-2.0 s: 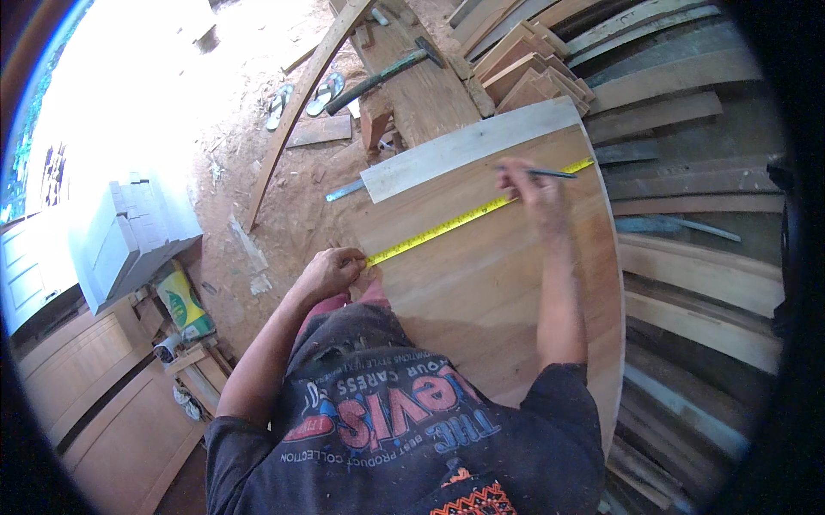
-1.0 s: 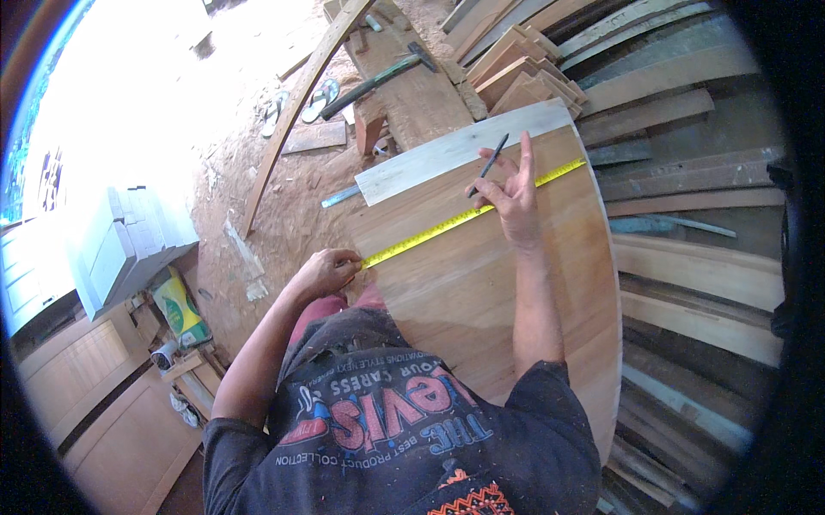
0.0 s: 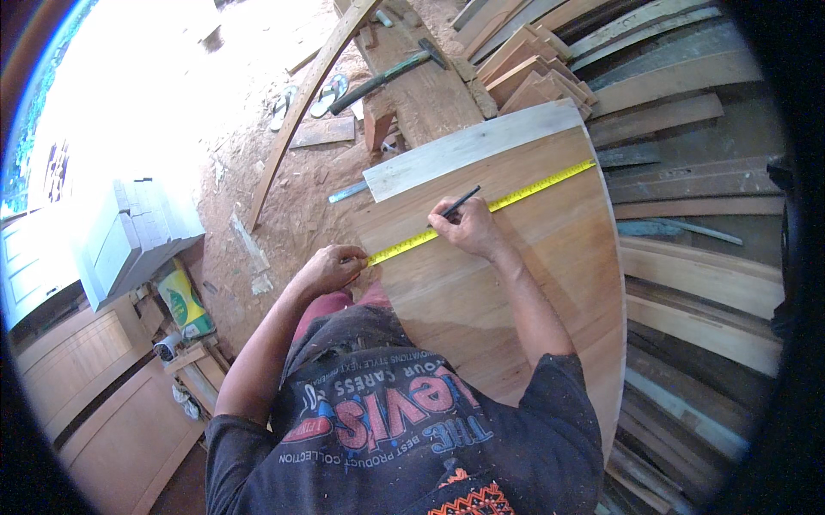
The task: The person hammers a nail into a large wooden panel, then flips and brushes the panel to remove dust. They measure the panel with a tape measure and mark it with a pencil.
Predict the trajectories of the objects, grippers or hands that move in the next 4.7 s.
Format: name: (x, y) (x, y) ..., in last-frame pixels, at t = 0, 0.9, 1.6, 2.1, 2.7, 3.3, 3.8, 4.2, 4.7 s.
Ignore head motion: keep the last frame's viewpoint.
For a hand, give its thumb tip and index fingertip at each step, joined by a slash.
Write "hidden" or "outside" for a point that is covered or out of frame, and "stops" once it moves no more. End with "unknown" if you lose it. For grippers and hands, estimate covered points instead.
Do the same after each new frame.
yellow tape measure with orange and black case: (425, 237) (426, 238) (425, 237) (425, 237) (424, 237) (422, 238) (444, 219) (455, 187) (518, 213)
dark pencil: (455, 206) (453, 207) (454, 207) (454, 206) (454, 205) (451, 204) (513, 232) hidden hidden
left hand: (361, 264)/(361, 261) (363, 266)/(362, 263) (362, 265)/(359, 262) (362, 264)/(359, 261) (362, 265)/(361, 262) (361, 266)/(360, 263) (362, 265)/(360, 265) (419, 255)/(420, 262) (462, 272)/(454, 267)
right hand: (433, 217)/(438, 219) (434, 221)/(437, 219) (433, 221)/(436, 220) (434, 220)/(437, 219) (433, 220)/(436, 220) (430, 221)/(435, 220) (492, 206)/(479, 204) (386, 287)/(428, 261) (438, 296)/(461, 273)

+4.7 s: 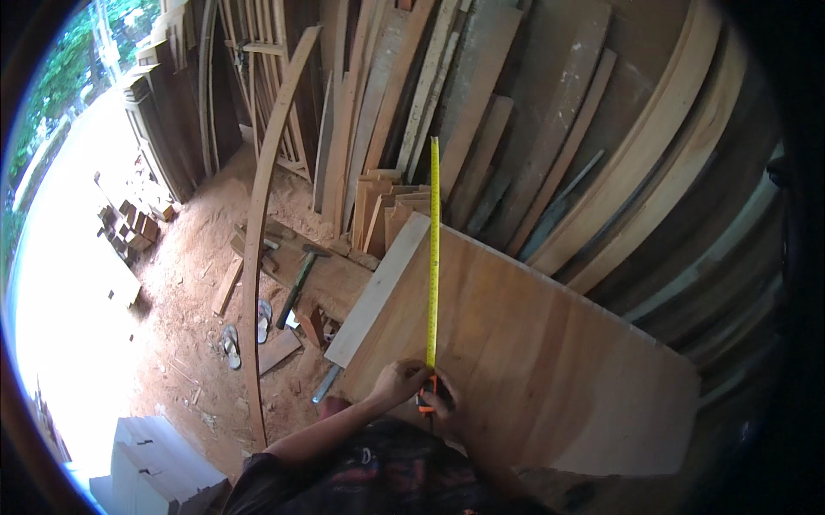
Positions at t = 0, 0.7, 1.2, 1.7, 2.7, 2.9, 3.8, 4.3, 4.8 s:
yellow tape measure with orange and black case: (433, 309) (521, 323) (550, 314) (532, 312) (512, 355) (470, 361) (441, 366) stops
narrow wooden board with tenon ends: (397, 224) (398, 237) (400, 257) (383, 246) (414, 319) (429, 326) (428, 335) stops
left hand: (430, 370)/(425, 373) (396, 216)/(392, 205) (400, 234)/(401, 224) (389, 221)/(382, 224) (381, 409)/(387, 411) (407, 424)/(408, 429) (400, 430)/(404, 433) (399, 429)/(403, 433) (395, 421)/(389, 427)
right hand: (427, 395)/(431, 372) (475, 390)/(486, 387) (478, 378)/(499, 388) (472, 388)/(486, 385) (490, 442)/(494, 417) (463, 447)/(464, 429) (425, 447)/(435, 431) stops

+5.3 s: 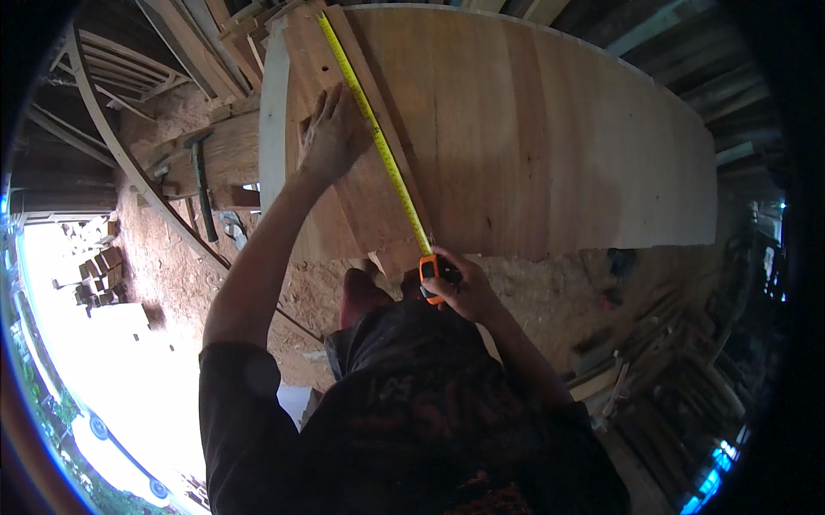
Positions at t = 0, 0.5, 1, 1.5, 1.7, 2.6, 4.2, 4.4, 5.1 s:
yellow tape measure with orange and black case: (389, 165) (385, 159) (383, 159) (382, 161) (380, 160) (379, 161) (286, 148) (339, 173) (357, 147)
dark pencil: hidden hidden hidden hidden hidden hidden (457, 239) (451, 96) (328, 16)
narrow wooden board with tenon ends: (357, 152) (353, 131) (354, 135) (361, 142) stops
left hand: (365, 126)/(346, 91) (343, 75)/(328, 46) (324, 41)/(322, 20) (320, 35)/(318, 15) (318, 34)/(314, 15) (320, 34)/(317, 14) (340, 250)/(357, 245) (351, 284)/(360, 293) (407, 265)/(416, 267)
right hand: (427, 282)/(432, 253) (429, 289)/(429, 265) (428, 292)/(431, 263) (425, 291)/(432, 258) (424, 290)/(431, 258) (425, 291)/(430, 262) (416, 210)/(398, 204) (409, 73)/(405, 69) (303, 23)/(300, 13)

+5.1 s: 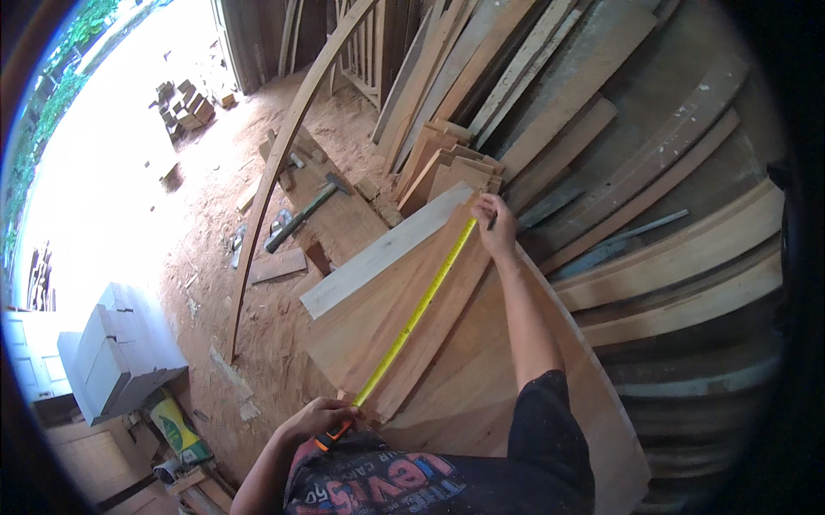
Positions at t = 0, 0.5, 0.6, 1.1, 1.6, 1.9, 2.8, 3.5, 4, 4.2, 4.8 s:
yellow tape measure with orange and black case: (410, 324) (408, 332) (403, 337) (398, 338) (398, 338) (398, 336) (396, 337) (399, 335) (370, 379) (346, 380) (289, 354)
dark pencil: (491, 221) (490, 210) (493, 208) (492, 208) (492, 208) (492, 204) (491, 206) hidden hidden hidden hidden
left hand: (354, 412)/(356, 416) (362, 401)/(361, 414) (358, 403)/(359, 413) (346, 407)/(347, 419) (346, 407)/(343, 420) (345, 406)/(344, 420) (346, 406)/(345, 421) (351, 404)/(351, 415) (357, 389)/(357, 399) (339, 382)/(342, 389) (300, 363)/(304, 360)
right hand: (475, 208)/(481, 198) (473, 200)/(476, 195) (473, 199)/(477, 194) (475, 199)/(479, 194) (475, 198)/(481, 193) (476, 194)/(481, 190) (474, 195)/(480, 190) (476, 199)/(480, 197) (420, 322)/(422, 316) (372, 353)/(380, 342) (279, 409)/(282, 389)

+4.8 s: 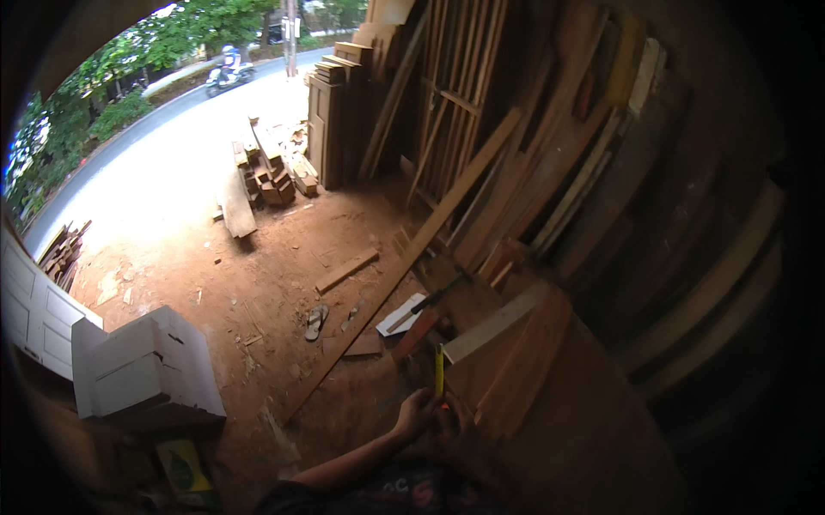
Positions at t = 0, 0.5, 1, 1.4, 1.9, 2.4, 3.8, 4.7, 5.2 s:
yellow tape measure with orange and black case: (440, 384) (471, 416) (560, 416) (558, 410) (557, 410) (562, 427) (572, 438) (569, 451) (562, 439)
narrow wooden board with tenon ends: (526, 364) (526, 364) (526, 362) (530, 344) (540, 309) (516, 247) (493, 286) (490, 271) (490, 271)
left hand: (439, 397)/(437, 398) (457, 393)/(457, 404) (465, 431)/(460, 439) (459, 390)/(460, 386) (470, 342)/(476, 339) (492, 255)/(494, 258) (508, 274)/(505, 273) (522, 291)/(523, 284) (512, 297)/(509, 294)
right hand: (432, 427)/(442, 406) (485, 448)/(483, 442) (554, 440)/(549, 441) (554, 438)/(554, 438) (543, 440)/(538, 443) (539, 448)/(533, 450) (550, 444)/(545, 452) (544, 452)/(538, 462) (539, 446)/(538, 452)

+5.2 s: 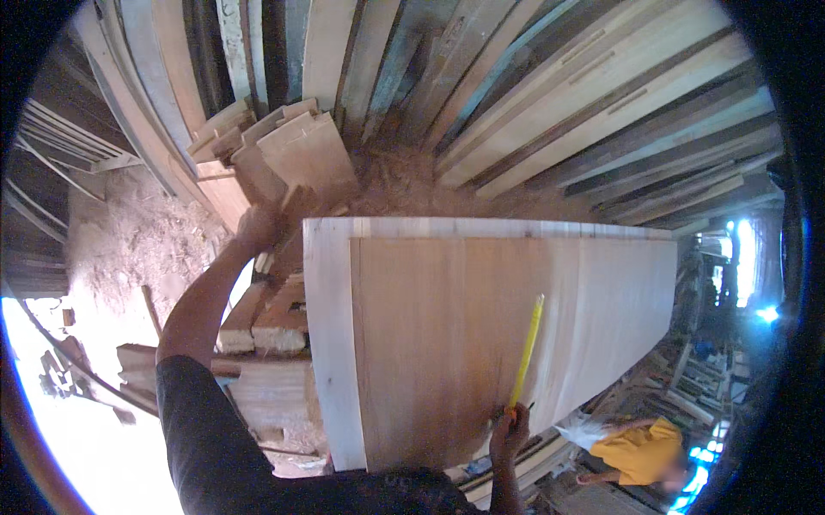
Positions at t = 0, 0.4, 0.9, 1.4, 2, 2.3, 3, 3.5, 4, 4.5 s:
yellow tape measure with orange and black case: (523, 367) (506, 360) (520, 355) (559, 351) (488, 427) (476, 424) (490, 366) (481, 380) stops
dark pencil: (528, 409) (522, 397) (524, 389) (525, 418) (526, 446) (525, 457) (518, 454) (513, 451) stops
wide wooden board with tenon ends: (294, 219) (209, 238) outside (449, 398) (446, 390) stops
left hand: (284, 215)/(278, 210) (145, 189)/(143, 206) outside (446, 450)/(448, 438) (503, 448)/(499, 444) (470, 413)/(474, 404) (474, 441)/(491, 425) (453, 449)/(459, 438) (442, 452)/(450, 440) (441, 450)/(449, 439)
right hand: (509, 411)/(511, 407) (501, 404)/(503, 400) (511, 395)/(505, 396) (548, 386)/(543, 385) (512, 463)/(512, 451) (509, 471)/(511, 462) (504, 451)/(505, 445) (493, 463)/(498, 453) stops

